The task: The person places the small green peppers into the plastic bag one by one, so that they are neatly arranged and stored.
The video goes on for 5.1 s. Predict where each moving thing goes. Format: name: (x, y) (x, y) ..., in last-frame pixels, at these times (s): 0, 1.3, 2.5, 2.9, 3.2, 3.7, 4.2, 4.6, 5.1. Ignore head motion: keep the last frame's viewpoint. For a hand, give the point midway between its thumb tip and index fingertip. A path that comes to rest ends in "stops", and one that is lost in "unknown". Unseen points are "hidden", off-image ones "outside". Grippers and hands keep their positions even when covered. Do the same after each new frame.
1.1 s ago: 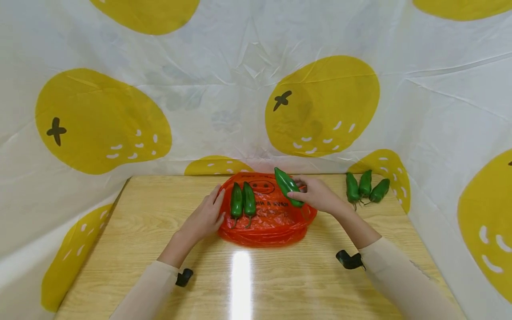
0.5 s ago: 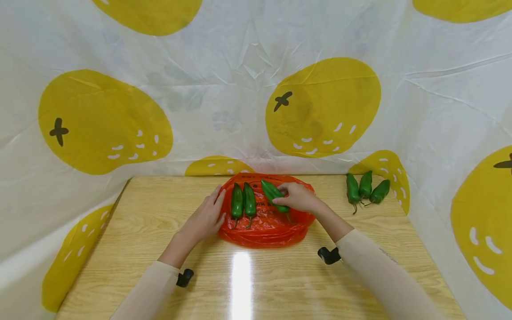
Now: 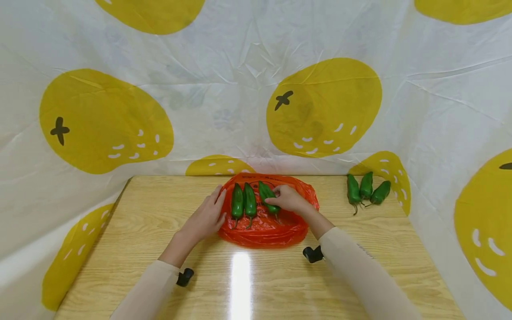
right hand: (273, 198) (269, 203) (268, 199) (269, 198) (269, 195) (271, 191) (291, 187) (323, 176) (356, 171)

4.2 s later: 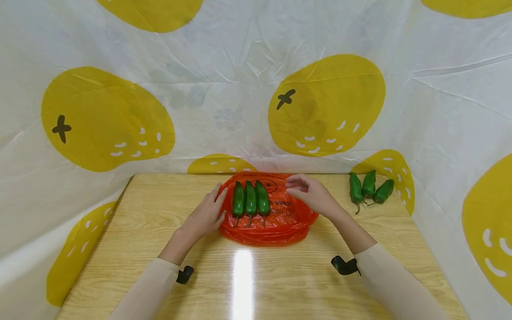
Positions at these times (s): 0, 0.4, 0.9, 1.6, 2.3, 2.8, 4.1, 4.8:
small green pepper: (356, 188) (356, 188) (356, 188) (355, 188) (352, 187) (348, 191) stops
right hand: (293, 187) (325, 175) (358, 170) (361, 174) (354, 180) (350, 187) stops

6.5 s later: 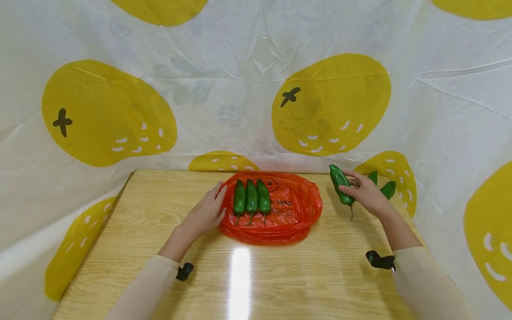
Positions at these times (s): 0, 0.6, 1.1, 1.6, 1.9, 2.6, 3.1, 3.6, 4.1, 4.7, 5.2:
small green pepper: (342, 185) (325, 175) (306, 176) (288, 185) (284, 189) (278, 192) (275, 195) stops
right hand: (345, 179) (329, 170) (308, 173) (289, 182) (285, 186) (281, 188) (280, 189) (280, 192) stops

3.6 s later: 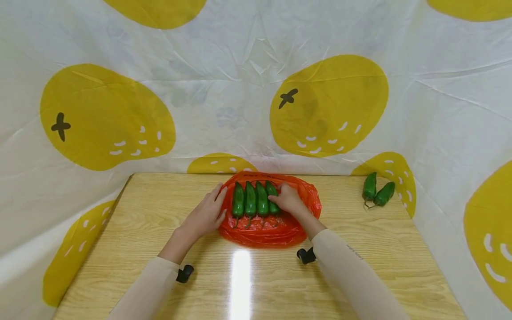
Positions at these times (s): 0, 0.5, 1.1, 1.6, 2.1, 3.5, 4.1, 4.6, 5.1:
right hand: (279, 195) (278, 195) (279, 197) (281, 197) (282, 194) (362, 176) (379, 174) (384, 170) (383, 176)

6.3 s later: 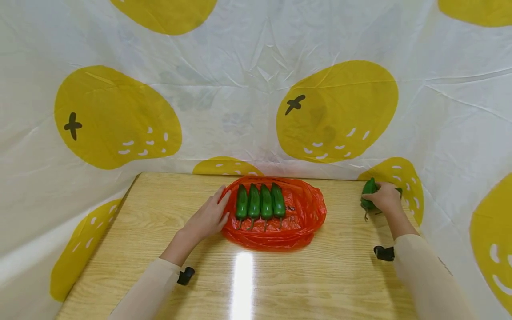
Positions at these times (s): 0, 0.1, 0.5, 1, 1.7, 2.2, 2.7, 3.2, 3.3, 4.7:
small green pepper: (369, 194) (368, 195) (363, 195) (360, 194) (361, 194) (362, 192) (353, 188) (344, 178) (342, 177) (281, 197)
right hand: (378, 190) (377, 190) (371, 192) (368, 193) (369, 193) (368, 192) (358, 188) (348, 178) (346, 177) (285, 198)

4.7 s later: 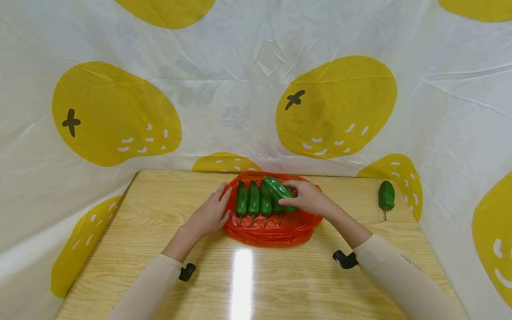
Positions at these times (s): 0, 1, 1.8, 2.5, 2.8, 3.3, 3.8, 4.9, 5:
small green pepper: (281, 194) (257, 197) (250, 196) stops
right hand: (285, 195) (260, 199) (254, 201) (253, 199) (252, 196) (253, 195) (258, 194) (313, 184) (322, 181)

